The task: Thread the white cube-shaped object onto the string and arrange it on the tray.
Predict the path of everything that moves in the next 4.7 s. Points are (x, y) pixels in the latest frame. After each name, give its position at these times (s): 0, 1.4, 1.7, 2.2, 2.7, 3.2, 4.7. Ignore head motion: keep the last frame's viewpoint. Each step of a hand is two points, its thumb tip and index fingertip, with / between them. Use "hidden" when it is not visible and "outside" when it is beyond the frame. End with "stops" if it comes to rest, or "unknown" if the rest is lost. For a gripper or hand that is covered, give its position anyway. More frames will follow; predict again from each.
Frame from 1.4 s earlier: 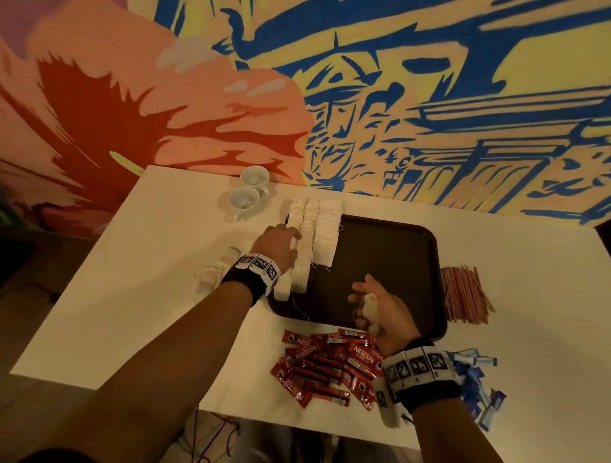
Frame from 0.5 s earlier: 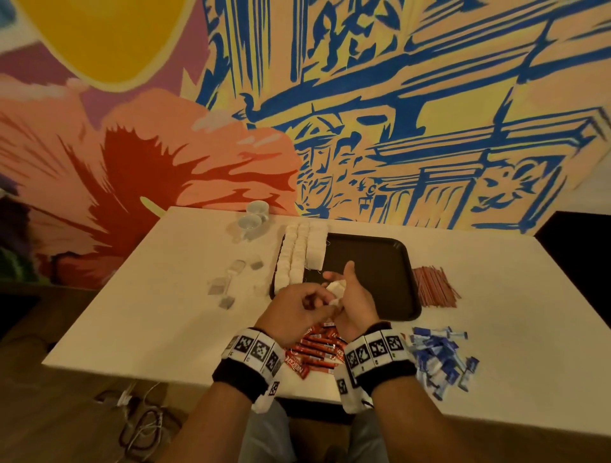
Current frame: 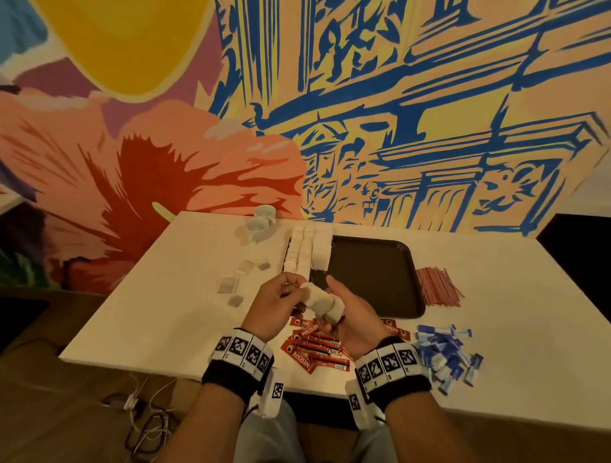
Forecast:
white tea bag: (314, 297) (310, 283) (306, 287) (292, 277) (293, 278) (302, 283) hidden
white tea bag: hidden hidden hidden (347, 277) (353, 282) (352, 282) (306, 278)
left hand: (305, 292)/(306, 289) (303, 288)/(305, 286) (308, 292)/(306, 299) (296, 271)/(287, 284) (301, 272)/(297, 276) (300, 276)/(302, 272) (307, 272)/(305, 272)
right hand: (326, 278)/(312, 294) (316, 276)/(314, 278) (313, 276)/(312, 280) (341, 254)/(336, 264) (344, 279)/(339, 272) (347, 273)/(338, 277) (317, 277)/(309, 286)

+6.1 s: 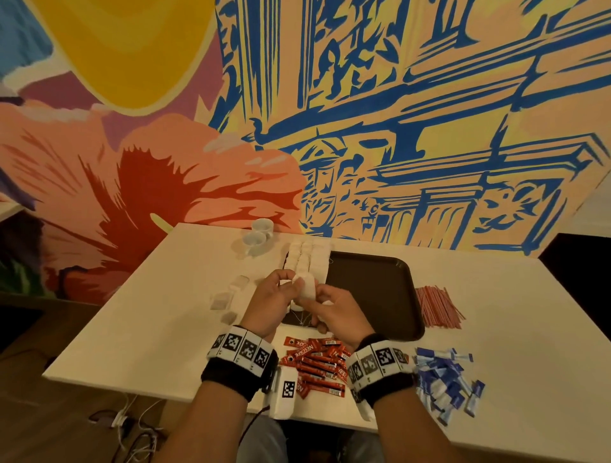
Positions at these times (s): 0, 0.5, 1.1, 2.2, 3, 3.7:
white tea bag: (305, 288) (315, 297) (315, 306) (297, 305) hidden hidden
white tea bag: hidden hidden hidden (354, 322) (341, 321) (310, 320)
left hand: (301, 281)/(299, 278) (307, 286)/(314, 282) (305, 297)/(309, 294) (292, 295)/(300, 298) (313, 302)/(315, 290) (308, 326)/(313, 303)
right hand: (298, 297)/(300, 295) (317, 302)/(314, 303) (317, 305)/(314, 311) (351, 296)/(339, 313) (354, 288)/(330, 311) (328, 326)/(321, 313)

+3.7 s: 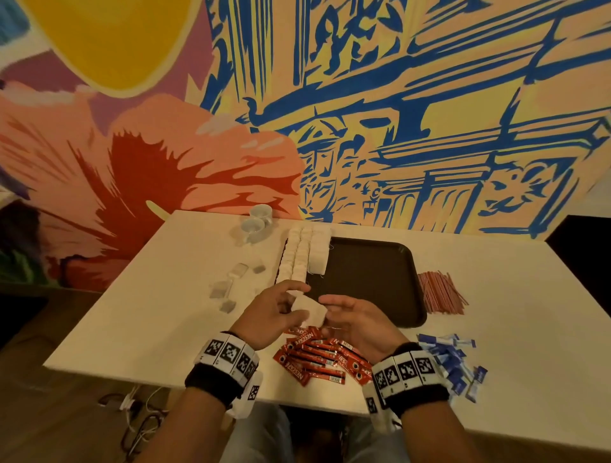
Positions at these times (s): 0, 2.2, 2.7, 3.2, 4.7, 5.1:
white tea bag: (308, 310) hidden (295, 301) (295, 301) hidden hidden
white tea bag: (239, 270) (239, 270) (239, 270) (239, 270) (215, 246) (233, 220)
white tea bag: (258, 268) (258, 268) (258, 268) (258, 268) (239, 247) hidden

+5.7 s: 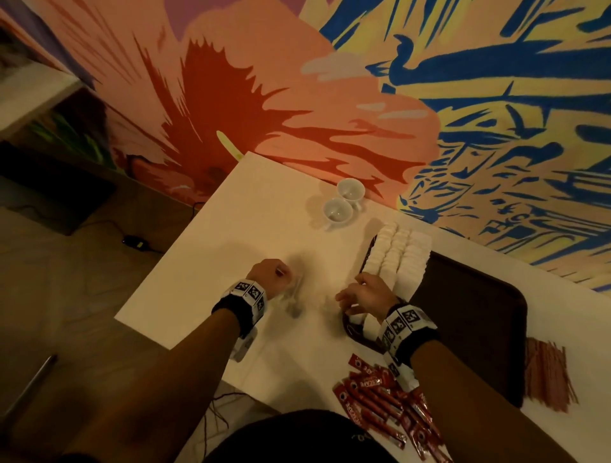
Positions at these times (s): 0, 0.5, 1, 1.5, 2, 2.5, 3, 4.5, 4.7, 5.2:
white tea bag: (287, 284) (282, 281) (272, 276) hidden hidden hidden hidden hidden hidden hidden
white tea bag: (294, 309) (294, 309) (294, 309) (293, 308) (295, 285) (411, 273) (482, 320) (462, 260) (433, 278) (405, 291)
white tea bag: (330, 306) (331, 301) (329, 299) (325, 304) (354, 304) hidden hidden hidden hidden hidden
bunch of white tea bags: hidden hidden hidden hidden hidden (443, 311) (541, 348) (529, 315) (502, 313) (472, 311)
left hand: (291, 275)/(290, 276) (281, 279)/(266, 272) (272, 274)/(269, 277) (299, 308)/(283, 299) (310, 297)/(299, 288) (424, 306)/(418, 294) (509, 335)/(515, 319) (477, 262)/(467, 257) (442, 279)/(438, 273) (410, 288)/(410, 285)
right hand: (349, 288)/(350, 283) (328, 297)/(337, 291) (328, 298)/(335, 290) (327, 306)/(332, 301) (352, 294)/(347, 299) (440, 279)/(413, 284) (527, 343)/(503, 330) (524, 293)/(503, 288) (498, 304)/(481, 296) (461, 313)/(456, 296)

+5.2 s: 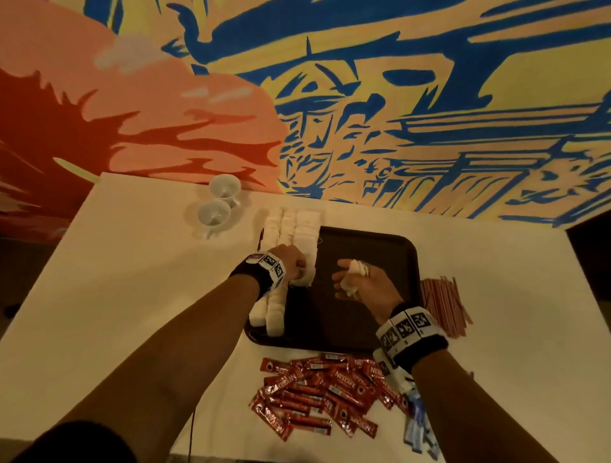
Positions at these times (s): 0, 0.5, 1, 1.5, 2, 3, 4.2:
bunch of white tea bags: (354, 277) (351, 275) (364, 296) (371, 394) (358, 436) (365, 335) (367, 370)
left hand: (303, 271)/(304, 268) (299, 259)/(302, 255) (337, 271)/(336, 267) (352, 383)/(353, 372) (329, 427)/(333, 414) (303, 274)/(305, 275) (333, 362)/(340, 355)
right hand: (344, 283)/(338, 267) (348, 267)/(335, 264) (357, 288)/(352, 286) (349, 396)/(349, 384) (345, 448)/(343, 441) (354, 335)/(344, 326) (357, 368)/(351, 356)

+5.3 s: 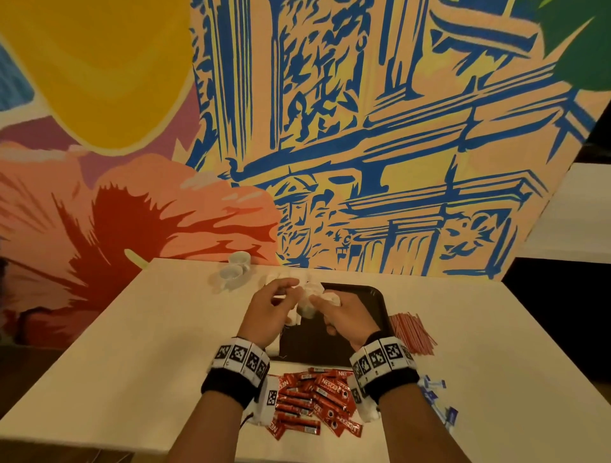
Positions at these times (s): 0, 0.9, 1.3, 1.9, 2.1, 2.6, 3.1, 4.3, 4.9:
bunch of white tea bags: (316, 301) (309, 310) (334, 317) (338, 329) (335, 328) (324, 314) (323, 308) (325, 311) (315, 310)
left hand: (297, 289)/(300, 282) (298, 296)/(300, 295) (293, 288)/(293, 288) (291, 309)/(292, 309) (287, 306)/(291, 305) (320, 299)/(319, 299) (318, 296)/(314, 296) (288, 315)/(288, 314) (312, 302)/(314, 301)
right hand: (313, 295)/(312, 309) (306, 309)/(307, 313) (322, 312)/(319, 318) (334, 322)/(325, 324) (331, 322)/(321, 324) (319, 310)/(312, 311) (312, 304)/(312, 306) (325, 315)/(317, 310) (307, 310)/(296, 317)

